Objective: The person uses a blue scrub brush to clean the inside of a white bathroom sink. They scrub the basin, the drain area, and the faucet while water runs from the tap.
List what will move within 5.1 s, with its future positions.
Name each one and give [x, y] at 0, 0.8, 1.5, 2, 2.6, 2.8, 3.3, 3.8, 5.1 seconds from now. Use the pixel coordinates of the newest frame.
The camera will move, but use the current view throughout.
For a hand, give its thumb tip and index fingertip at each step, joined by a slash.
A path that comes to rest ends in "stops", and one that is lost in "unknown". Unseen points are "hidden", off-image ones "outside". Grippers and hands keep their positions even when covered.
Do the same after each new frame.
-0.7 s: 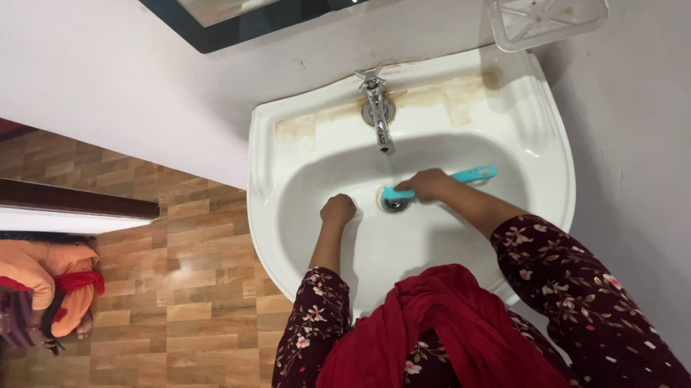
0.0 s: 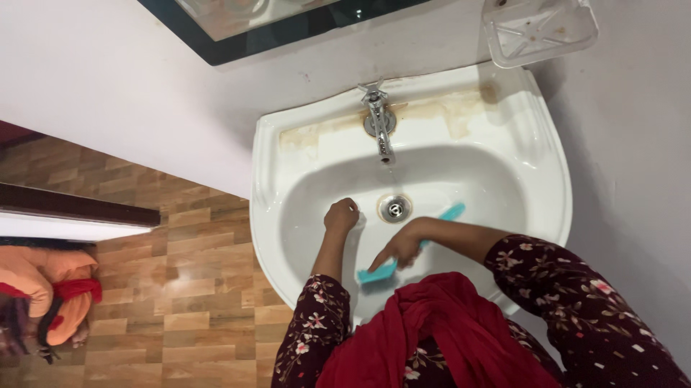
blue scrub brush: [412, 244] [413, 233] [427, 204] [426, 212] [418, 209] [421, 208] [423, 205] [420, 208] [438, 191]
left hand: [354, 211]/[355, 210] [363, 212]/[359, 212] [370, 218]/[364, 216] [383, 229]/[388, 222] [368, 214]/[367, 205] [371, 219]/[371, 212] [369, 220]/[369, 211] [371, 222]/[366, 218] [359, 210]/[361, 203]
right hand: [410, 258]/[381, 260] [394, 255]/[371, 252] [409, 222]/[391, 215] [408, 232]/[380, 229] [403, 215]/[377, 211] [407, 214]/[385, 215] [400, 216]/[384, 209] [403, 221]/[380, 220] [408, 218]/[399, 205]

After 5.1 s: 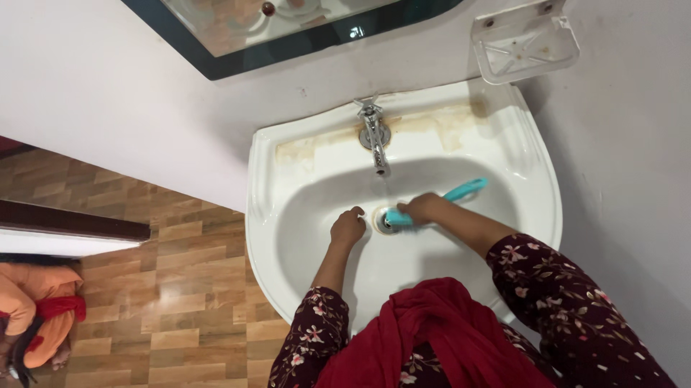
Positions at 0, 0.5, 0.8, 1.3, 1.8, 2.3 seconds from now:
blue scrub brush: [436, 202] [442, 198] [427, 226] [429, 217] [425, 220] [432, 206]
right hand: [407, 228]/[398, 215] [415, 222]/[422, 221] [403, 247]/[415, 246] [405, 240]/[416, 237] [402, 241]/[409, 242] [407, 223]/[413, 220]

